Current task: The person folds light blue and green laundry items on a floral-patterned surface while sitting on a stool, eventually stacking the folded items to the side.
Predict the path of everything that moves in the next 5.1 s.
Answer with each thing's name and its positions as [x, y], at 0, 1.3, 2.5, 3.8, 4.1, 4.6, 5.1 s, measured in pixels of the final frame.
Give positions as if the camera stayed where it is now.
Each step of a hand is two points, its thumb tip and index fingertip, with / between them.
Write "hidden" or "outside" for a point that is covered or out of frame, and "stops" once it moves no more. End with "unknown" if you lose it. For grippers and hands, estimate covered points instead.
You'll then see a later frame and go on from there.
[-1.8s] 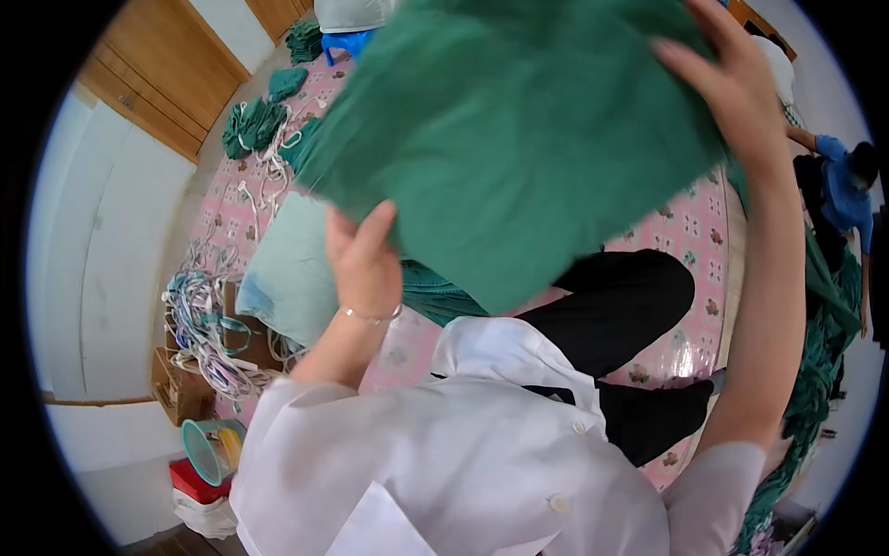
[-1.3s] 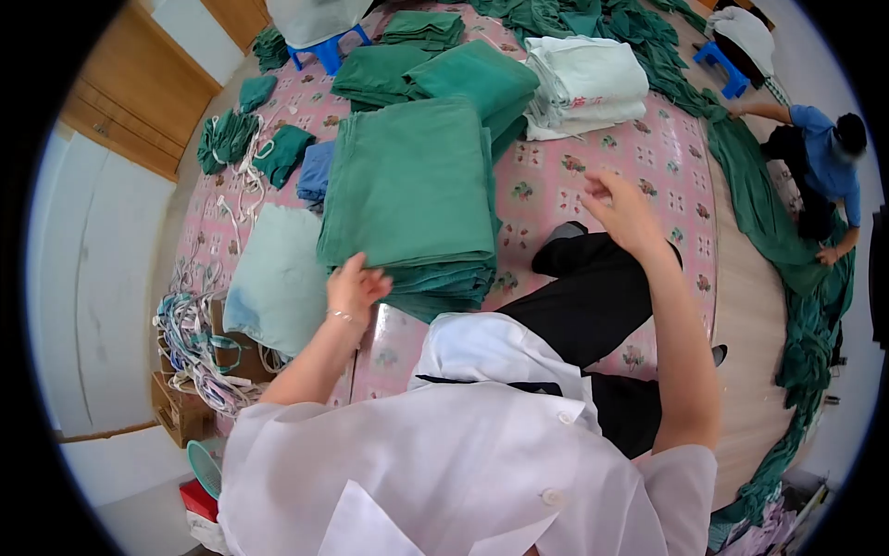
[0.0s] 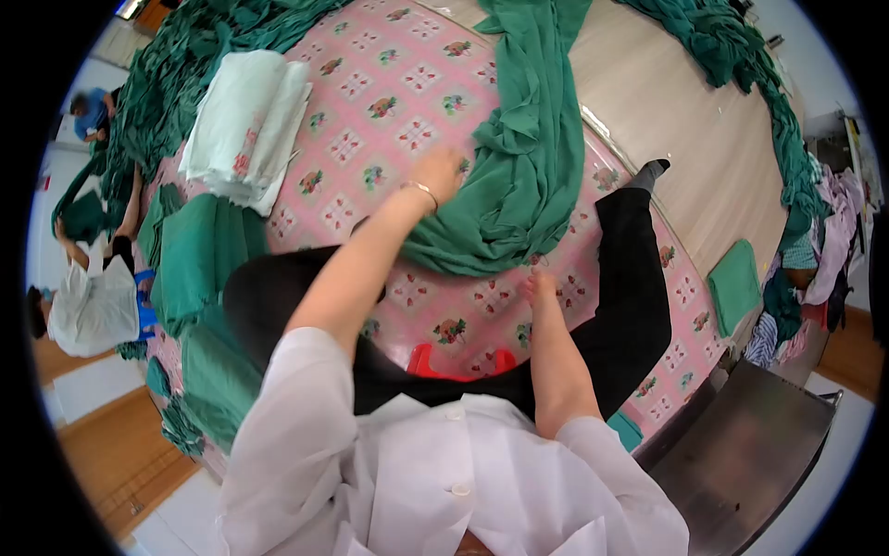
large green sheet: [521, 160] [572, 193] [432, 115] [479, 25] [507, 83] [479, 78] [451, 68]
left hand: [451, 185]/[456, 170] [299, 242]/[312, 210] [366, 279]/[374, 258] [406, 166]/[416, 161] [450, 206]/[463, 193] [375, 191]/[398, 178] [414, 184]/[424, 154]
right hand: [530, 266]/[529, 269] [659, 319]/[657, 294] [356, 356]/[377, 351] [427, 262]/[401, 235] [531, 197]/[512, 178] [599, 127]/[595, 108] [405, 257]/[424, 236]

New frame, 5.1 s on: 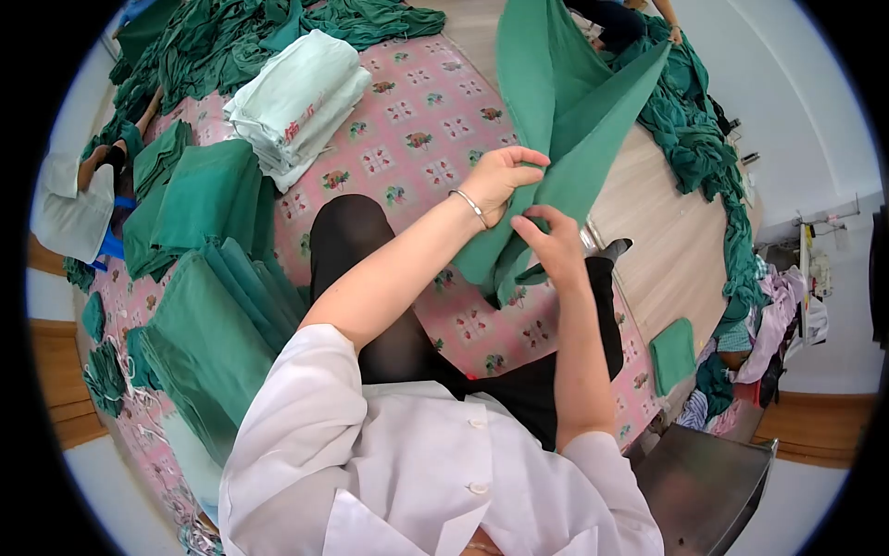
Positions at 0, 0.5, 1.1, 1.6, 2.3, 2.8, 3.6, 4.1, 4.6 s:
large green sheet: [563, 132] [551, 139] [562, 166] [577, 179] [623, 61] [574, 106] [574, 199] [508, 179] [491, 191]
left hand: [545, 178]/[552, 167] [484, 221]/[492, 229] [525, 283]/[524, 274] [525, 316]/[528, 311] [439, 208]/[437, 192] [242, 36]/[243, 16] [251, 112]/[261, 92] [316, 227]/[312, 229] [335, 251]/[329, 245]
right hand: [514, 219]/[520, 215] [537, 206]/[535, 210] [542, 292]/[534, 288] [543, 281]/[535, 302] unknown

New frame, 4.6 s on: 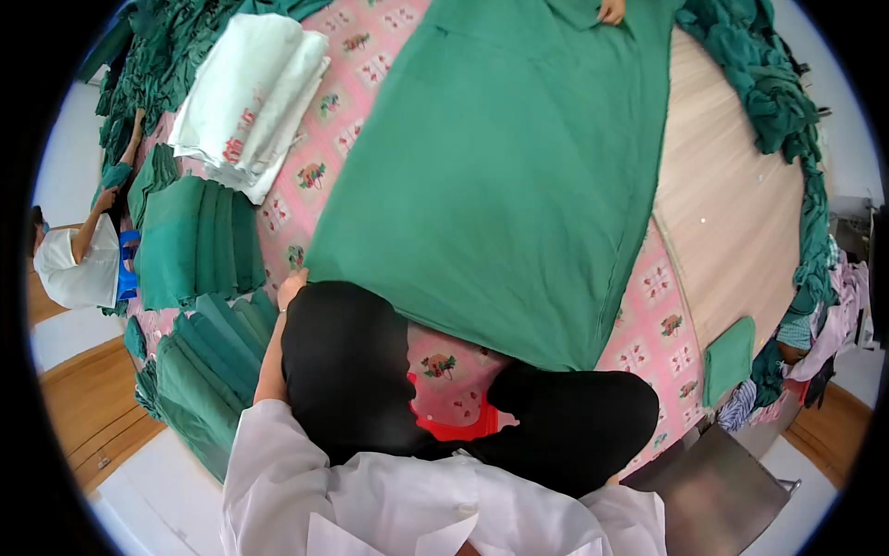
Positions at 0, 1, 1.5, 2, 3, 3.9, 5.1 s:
large green sheet: [507, 167] [496, 190] [490, 210] [452, 215] [398, 169] [449, 166] [511, 190]
left hand: [312, 280]/[306, 273] [362, 273]/[349, 246] [431, 313]/[442, 280] [427, 318]/[440, 280] [402, 324]/[407, 301] [379, 273]/[375, 258] [422, 310]/[430, 287]
right hand: [586, 362]/[588, 368] [598, 383]/[598, 379] [612, 382]/[605, 374] [580, 350]/[576, 342] [263, 270]/[269, 272] [332, 285]/[335, 280] [593, 321]/[597, 321]

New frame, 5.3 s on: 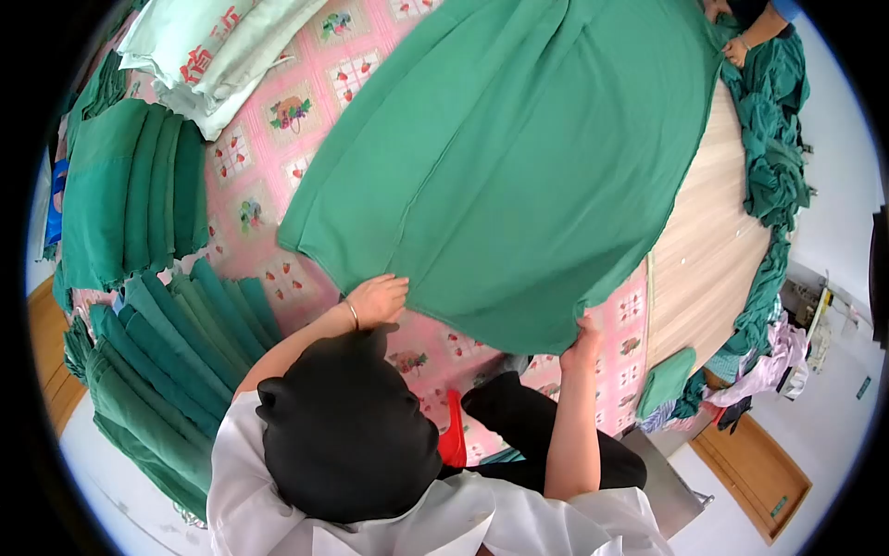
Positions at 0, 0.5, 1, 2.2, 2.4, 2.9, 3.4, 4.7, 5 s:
large green sheet: [514, 167] [472, 93] [379, 114] [433, 125] [428, 122] [430, 128] [443, 133] [482, 76] [465, 116]
left hand: [398, 317]/[396, 307] [394, 329]/[397, 315] [395, 328]/[404, 312] [351, 261]/[354, 235] [343, 267]/[348, 239] [279, 258]/[280, 256] [295, 237]/[296, 228] [367, 134]/[356, 125] [343, 199]/[346, 173]
right hand: [578, 315]/[574, 302] [229, 214]/[247, 206] [185, 255]/[192, 240] [352, 294]/[356, 289] [370, 283]/[379, 281] [407, 265]/[418, 267] [410, 277]/[413, 265] [479, 188]/[483, 187] [466, 266]/[463, 258]

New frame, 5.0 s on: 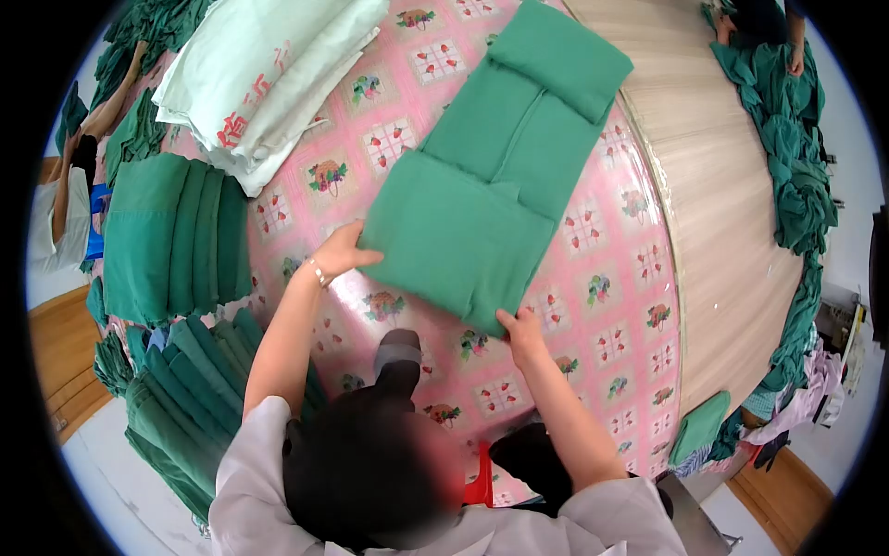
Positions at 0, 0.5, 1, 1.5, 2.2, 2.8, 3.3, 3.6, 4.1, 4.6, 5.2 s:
large green sheet: [493, 174] [515, 170] [520, 171] [490, 238] [494, 236] [523, 188] [513, 176] [500, 255] hidden [129, 254] [126, 242]
left hand: [379, 261]/[381, 234] [435, 172]/[414, 158] [432, 218]/[423, 213] [416, 248]/[411, 220] [423, 269]/[410, 239] [468, 141]/[474, 133] [481, 185]/[460, 172] [473, 289]/[473, 262] unknown
right hand: [500, 321]/[497, 312] [591, 234]/[585, 240] [565, 254]/[563, 249] [551, 284]/[577, 268] [539, 293]/[558, 283] [641, 208]/[635, 205] [550, 194]/[577, 178] [542, 303]/[565, 288] [491, 379]/[502, 350] [499, 418]/[506, 401] [521, 441]/[526, 422]

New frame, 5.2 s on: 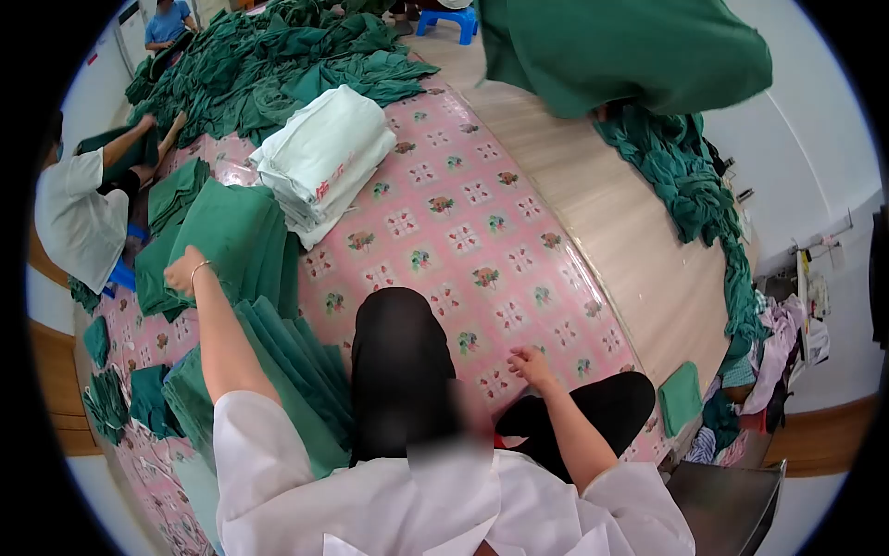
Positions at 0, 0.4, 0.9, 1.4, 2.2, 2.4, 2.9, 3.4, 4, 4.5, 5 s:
large green sheet: [618, 49] [618, 49] [548, 169] [542, 162] [508, 166] [512, 161] [574, 172] [630, 158] [645, 158] [653, 155] [658, 158]
left hand: [193, 243]/[182, 258] [303, 155]/[279, 147] [438, 240]/[440, 222] [454, 211]/[456, 206] [417, 203]/[411, 196] [425, 207]/[420, 204] [533, 169]/[533, 160] [574, 216]/[579, 219] [597, 195]/[593, 192] [624, 239]/[632, 225] [576, 280]/[568, 257]
right hand: [515, 354]/[514, 348] [570, 311]/[568, 304] [598, 308]/[602, 306] [607, 308]/[618, 309] [594, 254]/[593, 249] [590, 254]/[591, 246] [623, 232]/[625, 229] [605, 236]/[607, 229] [637, 241]/[643, 221] [641, 219]/[633, 230] [778, 139]/[776, 137]

